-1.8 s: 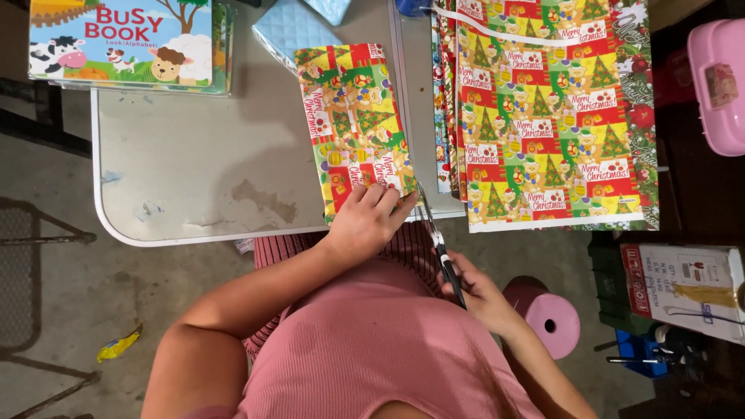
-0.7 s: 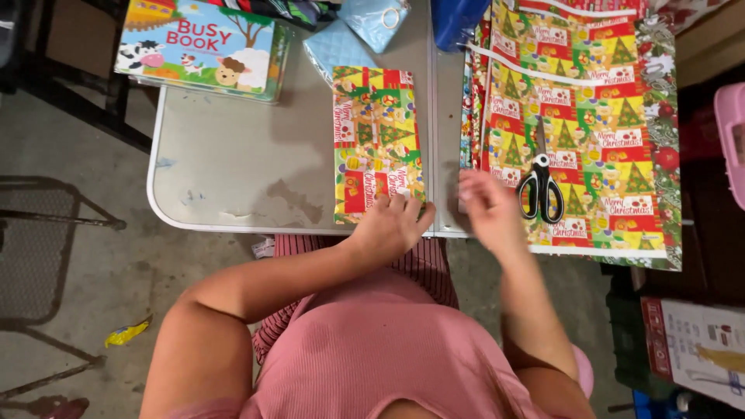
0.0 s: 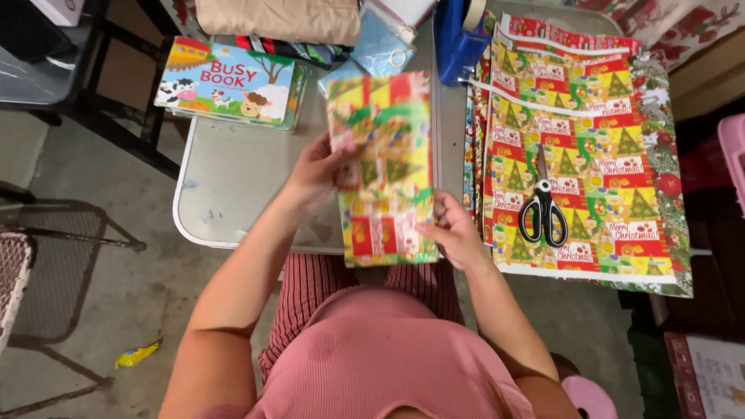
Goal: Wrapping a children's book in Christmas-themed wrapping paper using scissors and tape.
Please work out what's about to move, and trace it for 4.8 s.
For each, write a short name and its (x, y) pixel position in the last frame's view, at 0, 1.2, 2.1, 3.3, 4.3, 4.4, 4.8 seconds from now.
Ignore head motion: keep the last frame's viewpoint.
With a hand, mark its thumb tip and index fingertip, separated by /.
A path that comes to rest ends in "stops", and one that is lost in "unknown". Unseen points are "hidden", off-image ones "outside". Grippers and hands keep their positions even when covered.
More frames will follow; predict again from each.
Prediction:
flat package in Christmas wrapping paper: (383, 170) (387, 180) (407, 130) (375, 183) (379, 165) stops
left hand: (360, 143)/(356, 134) (409, 82)/(416, 104) (383, 52)/(384, 77) (359, 253)/(366, 239) (356, 233)/(352, 231) (356, 232)/(350, 231) (356, 233)/(343, 236)
right hand: (421, 226)/(425, 198) (402, 148)/(394, 129) (440, 60)/(444, 69) (420, 241)/(412, 232) (415, 234)/(413, 230) (416, 232)/(415, 231) (416, 228)/(424, 230)

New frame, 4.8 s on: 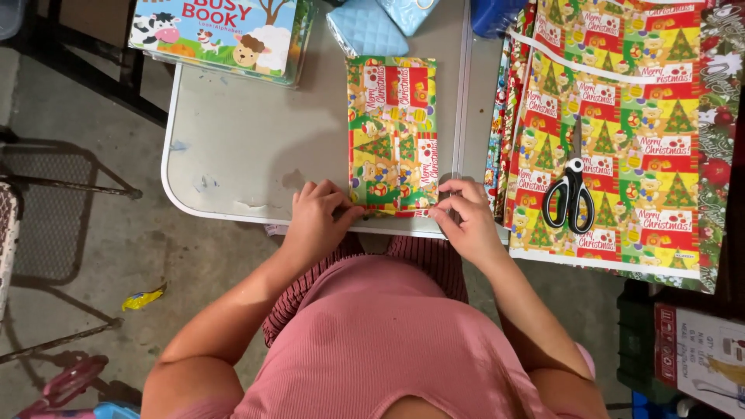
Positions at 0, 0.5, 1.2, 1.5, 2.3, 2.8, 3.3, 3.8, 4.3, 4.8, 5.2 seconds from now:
flat package in Christmas wrapping paper: (392, 137) (393, 137) (394, 140) (393, 139) (394, 136) (393, 134) (395, 127) stops
left hand: (363, 211)/(349, 212) (361, 213)/(343, 212) (368, 236)/(377, 213) (350, 233)/(359, 211) (374, 222)/(372, 221) (375, 220)/(374, 215) (368, 203)/(362, 201) (366, 194)/(350, 190) (361, 199)/(354, 183) (392, 232)/(391, 197) (375, 221)/(393, 197)
right hand: (429, 210)/(438, 212) (427, 211)/(442, 216) (439, 217)/(412, 209) (459, 227)/(437, 209) (420, 221)/(416, 210) (419, 216)/(419, 207) (422, 211)/(420, 204) (423, 194)/(428, 192) (423, 200)/(425, 196) (394, 191)/(423, 187) (425, 199)/(433, 189)

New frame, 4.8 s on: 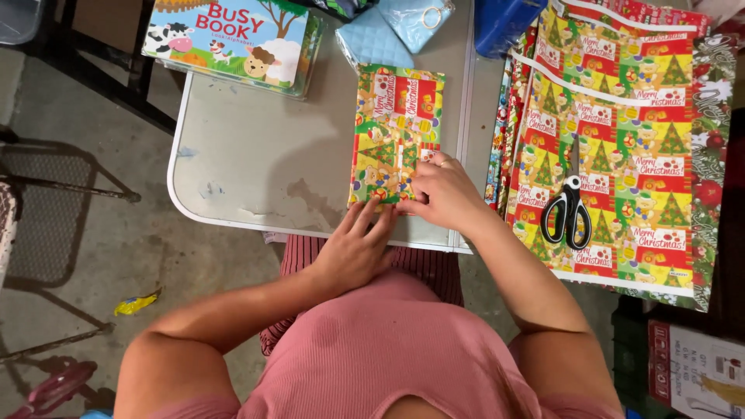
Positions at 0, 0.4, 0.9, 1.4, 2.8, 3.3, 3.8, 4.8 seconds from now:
piece of clear tape: hidden hidden hidden hidden (470, 62) (464, 87) (391, 209) (393, 204)
left hand: (396, 246)/(396, 212) (379, 235)/(398, 211) (374, 230)/(399, 212) (376, 232)/(399, 212) (372, 233)/(397, 213) (384, 238)/(398, 213) (396, 260)/(387, 212) (382, 202)/(365, 207)
right hand: (398, 206)/(426, 202) (429, 214)/(437, 205) outside (556, 23)/(567, 30) (469, 69)/(473, 77) (464, 95)/(470, 103) (403, 214)/(409, 216) (404, 210)/(419, 209)

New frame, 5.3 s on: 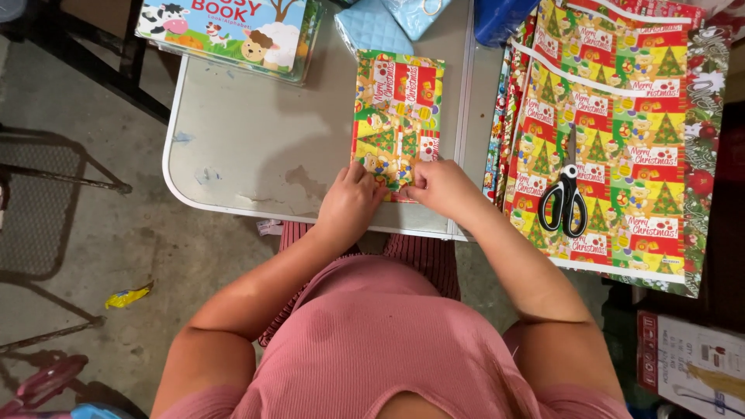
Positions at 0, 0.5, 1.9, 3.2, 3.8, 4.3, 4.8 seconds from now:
flat package in Christmas wrapping paper: (397, 126) (396, 126) (397, 128) (397, 129) (402, 142) (414, 146) (419, 149)
left hand: (391, 193)/(372, 193) (390, 196)/(372, 192) (370, 194)/(353, 175) (372, 188)/(350, 149) (400, 188)/(389, 175) (403, 202)/(392, 184) (368, 238)/(382, 212)
right hand: (404, 194)/(422, 191) (424, 196)/(447, 196) (396, 194)/(405, 176) (436, 172)/(442, 166) (452, 195)/(450, 202) (448, 203)/(442, 189) (447, 215)/(442, 202)

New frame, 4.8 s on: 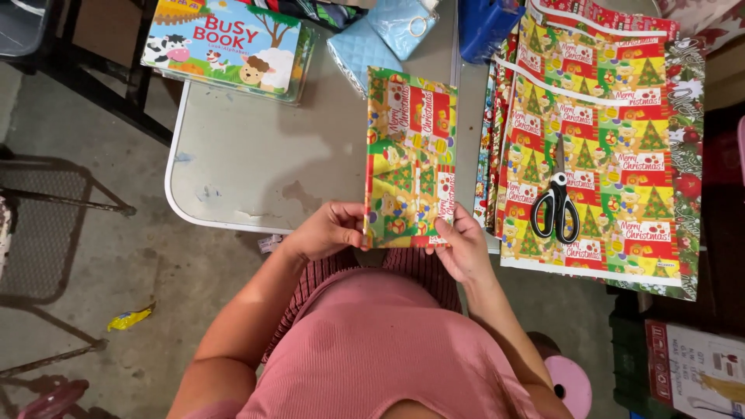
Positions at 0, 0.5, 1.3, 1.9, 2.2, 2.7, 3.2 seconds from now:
flat package in Christmas wrapping paper: (410, 159) (415, 121) (383, 189) (391, 193) (388, 196) (380, 202) (380, 203)
left hand: (362, 246)/(376, 221) (308, 160)/(326, 142) (307, 150)/(309, 141) (304, 144)/(315, 160) (307, 145)/(316, 153) (300, 144)/(304, 147) (193, 50)/(152, 52)
right hand: (440, 222)/(435, 210) (457, 204)/(463, 193) (454, 173)/(460, 154) (459, 164)/(464, 160) (463, 161)/(463, 154) (450, 167)/(454, 147) (433, 177)/(448, 145)

